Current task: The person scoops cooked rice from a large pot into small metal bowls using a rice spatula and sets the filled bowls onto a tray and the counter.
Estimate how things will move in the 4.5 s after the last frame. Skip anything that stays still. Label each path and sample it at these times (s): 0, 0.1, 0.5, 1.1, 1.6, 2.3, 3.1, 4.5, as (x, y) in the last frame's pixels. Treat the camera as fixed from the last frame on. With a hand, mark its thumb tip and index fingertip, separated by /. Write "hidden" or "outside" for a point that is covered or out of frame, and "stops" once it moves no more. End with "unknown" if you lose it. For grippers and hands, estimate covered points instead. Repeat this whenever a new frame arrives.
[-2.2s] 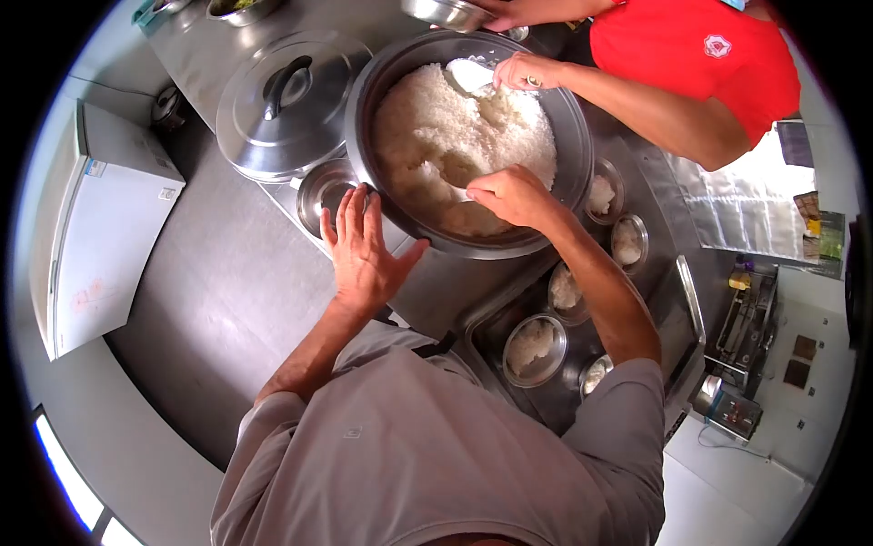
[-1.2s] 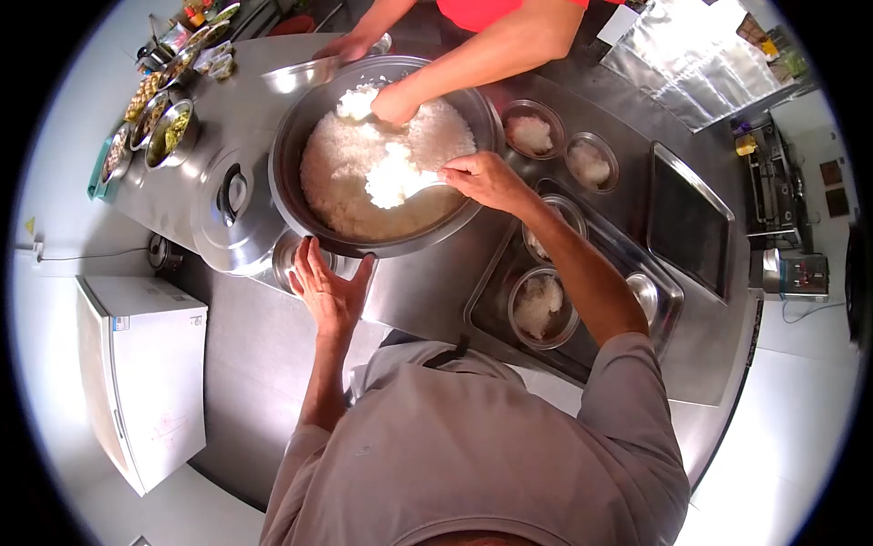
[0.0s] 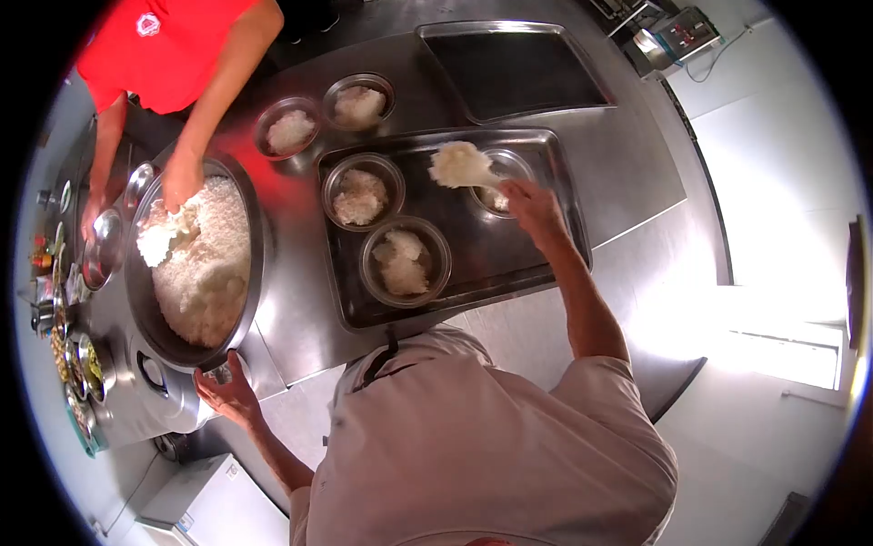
white rice spatula: (477, 173) (509, 172) (517, 195) (534, 172) (413, 167) (202, 298) (206, 332) (278, 252)
right hand: (503, 187)/(497, 192) (529, 185)/(526, 187) (527, 212)/(524, 194) (546, 210)/(545, 195) (456, 194)/(449, 187) (212, 286)/(220, 279) (211, 320)/(215, 315) (316, 245)/(314, 258)

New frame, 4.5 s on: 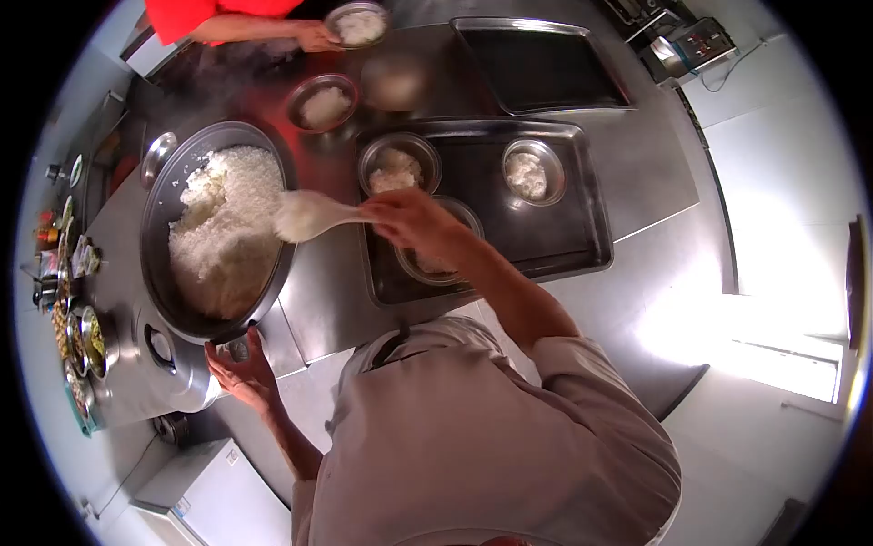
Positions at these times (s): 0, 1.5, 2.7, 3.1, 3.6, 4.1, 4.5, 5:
white rice spatula: (325, 214) (547, 180) (550, 187) (558, 189) (565, 193) (557, 191) (552, 191) (552, 176)
left hand: (249, 331)/(207, 341) (243, 330)/(209, 341) (263, 332)/(228, 332) (345, 316)/(332, 307) (373, 322)/(363, 311) (382, 319)/(371, 308) (384, 315)/(370, 302) (374, 309)/(360, 299)
right hand: (367, 209)/(362, 223) (556, 217)/(557, 199) (562, 214)/(552, 209) (569, 217)/(558, 211) (573, 220)/(564, 216) (568, 217)/(565, 211) (566, 212)/(563, 209) (569, 195)/(564, 192)

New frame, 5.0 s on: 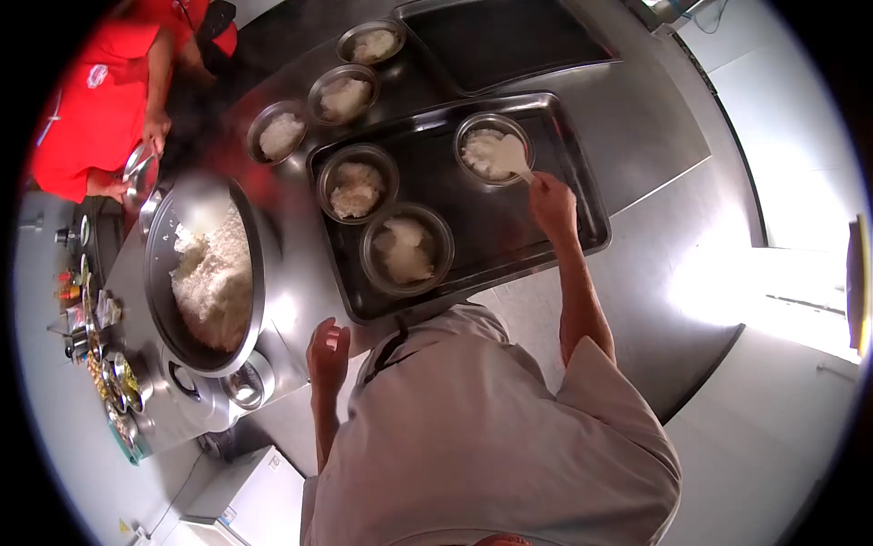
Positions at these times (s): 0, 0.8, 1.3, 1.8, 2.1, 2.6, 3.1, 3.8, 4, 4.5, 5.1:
white rice spatula: (514, 158) (501, 154) (506, 147) (499, 153) (502, 159) (490, 169) (437, 236) (421, 246) (407, 241) (350, 256) (362, 248)
left hand: (345, 331)/(334, 320) (380, 284)/(370, 269) (465, 162)/(464, 163) (462, 156)/(464, 154) (453, 156)/(450, 156) (361, 195)/(366, 185) (308, 289)/(315, 276) (287, 342)/(295, 331) (275, 359)/(285, 349) (160, 364)/(161, 355) (145, 243)/(145, 249)
right hand: (536, 177)/(533, 173) (526, 169)/(524, 165) (531, 153)/(525, 152) (517, 153)/(513, 162) (523, 162)/(512, 165) (519, 177)/(509, 177) (479, 254)/(470, 243) (457, 278)/(450, 259) (446, 263)/(443, 249) (388, 272)/(385, 271) (386, 272)/(390, 269)

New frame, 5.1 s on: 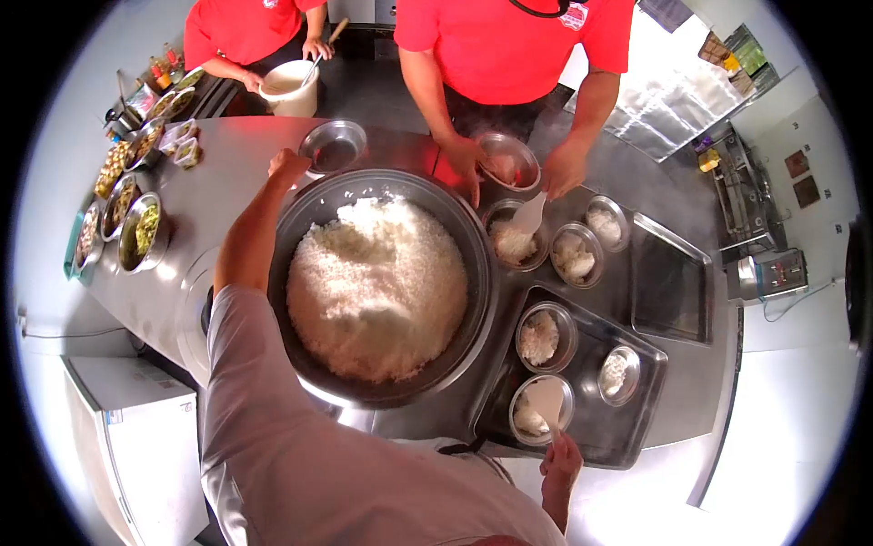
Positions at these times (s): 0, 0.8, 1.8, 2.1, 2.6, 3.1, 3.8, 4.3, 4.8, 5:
white rice spatula: (547, 404) (548, 376) (403, 350) (421, 346) (434, 340) (431, 331) (424, 338) (411, 354) (409, 337) (412, 322)
small metal bowl: (333, 147) (299, 134) (223, 474) (201, 461) (294, 338) (301, 323) (300, 323) (300, 323) (272, 363) (296, 366)
left hand: (308, 163)/(299, 165) (276, 149)/(281, 153) (227, 500)/(227, 504) (219, 494)/(218, 486) (282, 401)/(288, 391) (290, 387)/(293, 373) (294, 387)/(295, 372) (292, 387)/(295, 372) (253, 418)/(264, 413) (267, 412)/(278, 412)
right hand: (562, 436)/(554, 430) (565, 416)/(557, 410) (454, 375)/(450, 367) (467, 362)/(465, 352) (470, 336)/(473, 335) (454, 324)/(463, 323) (435, 330)/(443, 327) (420, 350)/(421, 346) (424, 331)/(432, 333) (432, 320)/(442, 325)

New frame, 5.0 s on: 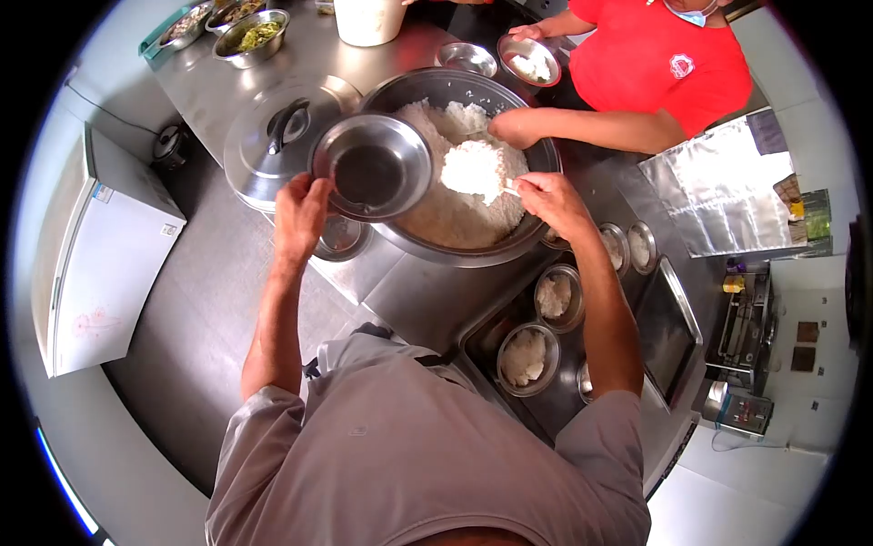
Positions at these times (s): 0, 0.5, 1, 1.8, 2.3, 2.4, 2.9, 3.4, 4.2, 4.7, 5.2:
white rice spatula: (499, 182) (495, 177) (481, 164) (501, 194) (484, 195) (483, 195) (473, 211) (468, 211) (511, 150) (484, 180) (583, 274)
small metal bowl: (371, 167) (388, 167) (410, 170) (402, 163) (402, 160) (402, 160) (403, 160) (398, 155) (433, 167) (462, 173) (540, 239)
left hand: (326, 177)/(330, 190) (347, 171)/(348, 182) (370, 176)/(368, 185) (362, 184)/(365, 198) (365, 184)/(368, 198) (366, 183)/(368, 198) (366, 184)/(367, 201) (357, 179)/(359, 195) (392, 175)/(386, 195) (416, 187)/(411, 200) (491, 232)/(486, 240)
right hand: (518, 186)/(520, 199) (511, 178)/(510, 193) (502, 176)/(507, 187) (530, 203)/(533, 208) (501, 193)/(507, 198) (497, 194)/(503, 198) (484, 211)/(490, 214) (482, 210)/(481, 212) (527, 161)/(534, 167) (503, 223)/(504, 203) (566, 319)/(579, 307)

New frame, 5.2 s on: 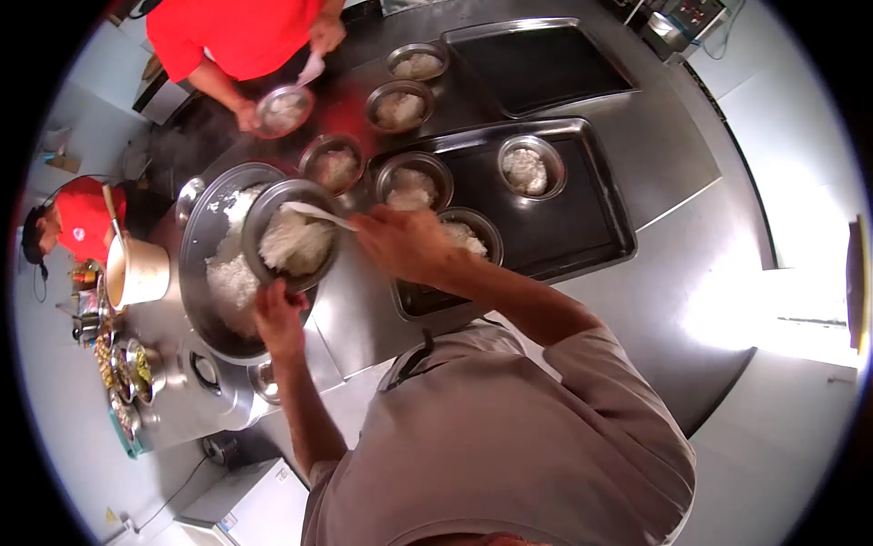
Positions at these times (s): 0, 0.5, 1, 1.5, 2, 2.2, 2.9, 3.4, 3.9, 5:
white rice spatula: (319, 214) (551, 151) (628, 181) (597, 179) (265, 260) (245, 303) (254, 325) (251, 326) (247, 320) (481, 194)
small metal bowl: (293, 236) (482, 200) (581, 225) (577, 218) stops
left hand: (278, 282)/(284, 288) (445, 226)/(447, 231) (553, 234)/(548, 241) (559, 235)/(552, 241) (328, 312)/(309, 306) (288, 348)/(258, 349) (284, 351)/(250, 359) (285, 351)/(253, 360) (285, 351)/(253, 360) (285, 336)/(252, 339)
right hand: (366, 242)/(359, 223) (574, 196)/(567, 187) (640, 221)/(632, 214) (613, 218)/(609, 211) (300, 245)/(294, 241) (254, 287)/(261, 281) (259, 315)/(266, 309) (256, 318)/(264, 312) (250, 309)/(265, 309) (512, 208)/(502, 213)

